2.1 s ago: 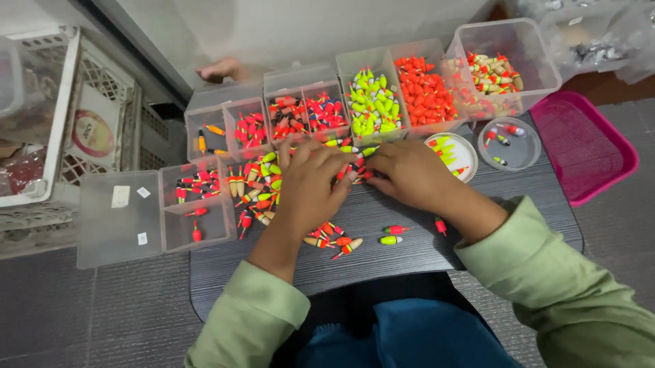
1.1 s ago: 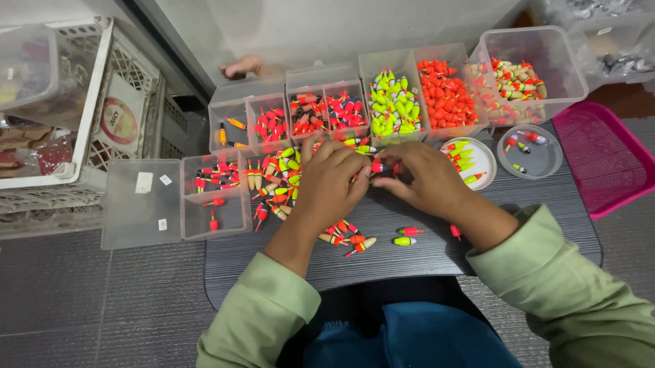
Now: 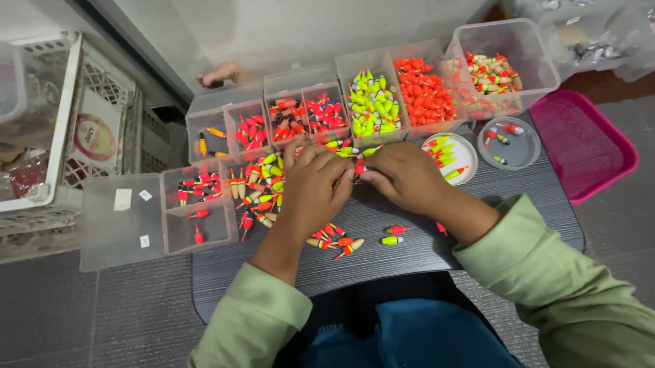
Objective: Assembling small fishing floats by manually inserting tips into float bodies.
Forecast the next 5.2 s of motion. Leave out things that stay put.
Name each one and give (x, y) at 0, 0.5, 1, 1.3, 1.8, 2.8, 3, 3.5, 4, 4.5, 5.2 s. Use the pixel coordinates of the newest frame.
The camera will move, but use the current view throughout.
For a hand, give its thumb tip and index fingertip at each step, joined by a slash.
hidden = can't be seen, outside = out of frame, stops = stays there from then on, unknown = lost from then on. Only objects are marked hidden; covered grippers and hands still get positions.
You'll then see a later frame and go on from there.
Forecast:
small red fishing float: hidden hidden hidden hidden hidden (339, 232) (340, 228) (341, 226) (349, 225) stops
left hand: (352, 171)/(351, 168) (350, 170)/(347, 170) (328, 147)/(325, 144) (328, 126)/(317, 114) (358, 195)/(348, 176) (333, 234)/(343, 222) (339, 232)/(339, 216) (341, 230)/(340, 218) (353, 229)/(352, 219) (358, 227)/(352, 217) (356, 222)/(349, 210)
right hand: (364, 175)/(364, 162) (363, 175)/(361, 161) (372, 158)/(365, 146) (364, 177)/(360, 164) (368, 177)/(362, 159) (368, 185)/(366, 177) (368, 188)/(364, 175) (364, 212)/(361, 206) (368, 221)/(373, 214) (369, 217)/(365, 210) (363, 220)/(360, 220)

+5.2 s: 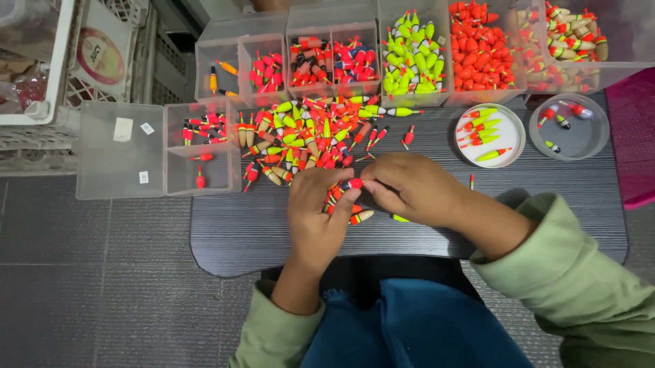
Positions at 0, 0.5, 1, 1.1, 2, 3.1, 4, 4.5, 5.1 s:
red and blue fishing float: hidden hidden hidden hidden (348, 152) (360, 184) (361, 183) (363, 185) (361, 178)
left hand: (360, 188)/(354, 172) (365, 191)/(365, 182) (361, 189)/(356, 179) (361, 189)/(360, 180) (331, 178)/(325, 159) (349, 187)/(350, 185) (352, 187)/(354, 185) (355, 189)/(356, 186) (351, 189)/(352, 181)
right hand: (369, 186)/(367, 185) (368, 188)/(367, 188) (369, 187)/(369, 188) (368, 188)/(370, 188) (359, 159)/(358, 147) (361, 190)/(361, 174) (363, 191)/(364, 175) (363, 197)/(363, 172) (362, 186)/(365, 170)

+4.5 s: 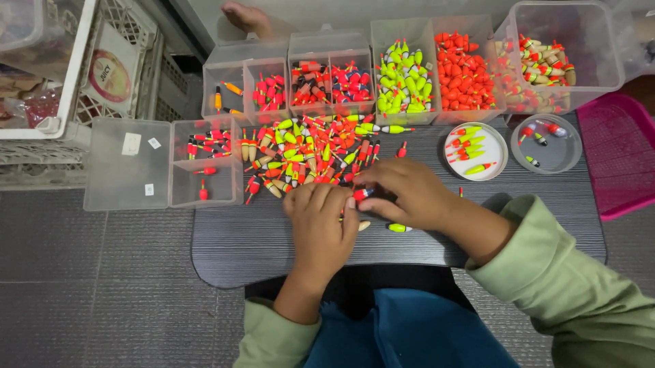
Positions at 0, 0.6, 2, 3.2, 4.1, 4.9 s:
red float with green stem: (404, 219) (404, 219) (393, 231) (400, 169) (393, 159) (392, 157)
left hand: (354, 198)/(354, 195) (351, 198)/(351, 191) (394, 237)/(386, 224) (397, 172)/(391, 173) (393, 163)/(388, 149) (395, 163)/(392, 146)
right hand: (361, 205)/(361, 182) (361, 195)/(363, 180) (405, 239)/(394, 222) (403, 176)/(396, 162) (405, 160)/(402, 161) (404, 158)/(400, 159)

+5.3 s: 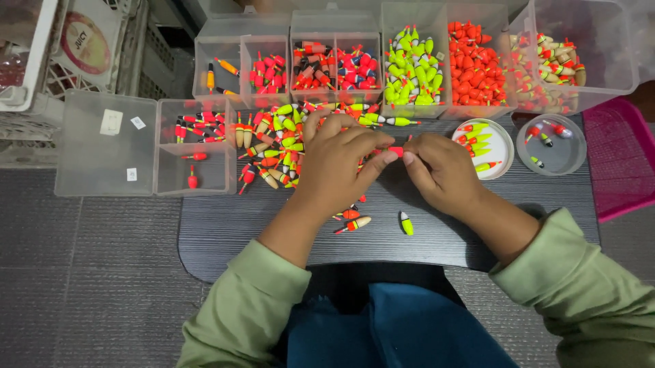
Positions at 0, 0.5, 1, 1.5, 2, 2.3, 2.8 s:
beige float with red top: (357, 224) (357, 224) (351, 224) (390, 144) (390, 145) (393, 149) (398, 152)
left hand: (396, 156)/(391, 141) (394, 154)/(392, 140) (280, 62)/(260, 45) (378, 152)/(375, 150) (374, 142)/(372, 137) (376, 144)/(373, 139) (381, 148)/(379, 145)
right hand: (407, 153)/(400, 155) (407, 150)/(403, 151) (352, 230)/(356, 216) (393, 154)/(394, 140) (392, 150)/(397, 135) (396, 149)/(398, 135) (387, 159)/(400, 133)

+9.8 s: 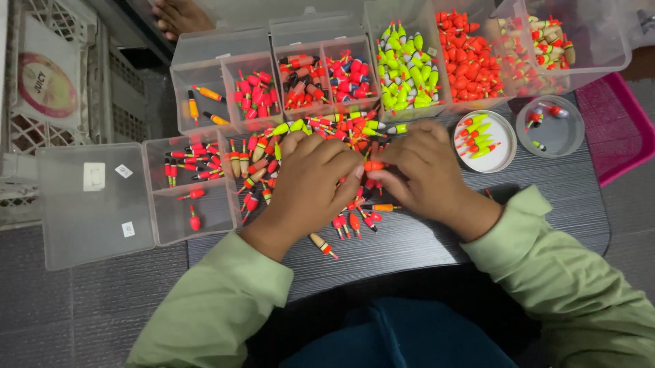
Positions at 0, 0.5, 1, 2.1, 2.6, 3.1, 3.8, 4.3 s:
slim orange-red fishing float: hidden hidden (364, 184) (365, 179) (364, 177) (366, 174) stops
left hand: (361, 170)/(362, 164) (350, 224)/(368, 220) (363, 197)/(364, 178) (369, 185)/(366, 171) (371, 185)/(368, 165) (371, 180)/(367, 163) (370, 186)/(369, 160) (370, 177)/(367, 158)
right hand: (368, 174)/(375, 155) (469, 87)/(483, 58) (389, 189)/(388, 171) (376, 180)/(381, 175) (377, 179)/(380, 173) (378, 175)/(381, 169) (378, 175)/(378, 168) (375, 171)/(383, 167)

